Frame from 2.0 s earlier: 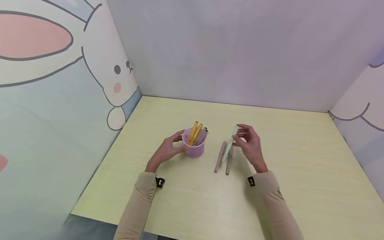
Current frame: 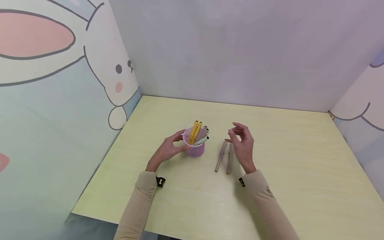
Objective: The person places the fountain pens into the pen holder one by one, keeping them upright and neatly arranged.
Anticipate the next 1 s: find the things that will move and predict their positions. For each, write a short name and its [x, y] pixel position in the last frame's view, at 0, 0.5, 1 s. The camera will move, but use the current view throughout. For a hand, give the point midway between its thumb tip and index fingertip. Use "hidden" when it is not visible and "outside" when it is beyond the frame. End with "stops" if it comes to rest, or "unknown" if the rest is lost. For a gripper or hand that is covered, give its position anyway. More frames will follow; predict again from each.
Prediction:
right hand: [232, 128] [241, 131] [241, 138]

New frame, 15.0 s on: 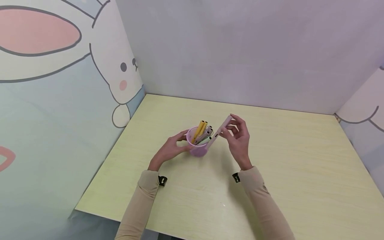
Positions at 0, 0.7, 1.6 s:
mauve fountain pen: [219, 132] [212, 130] [205, 138]

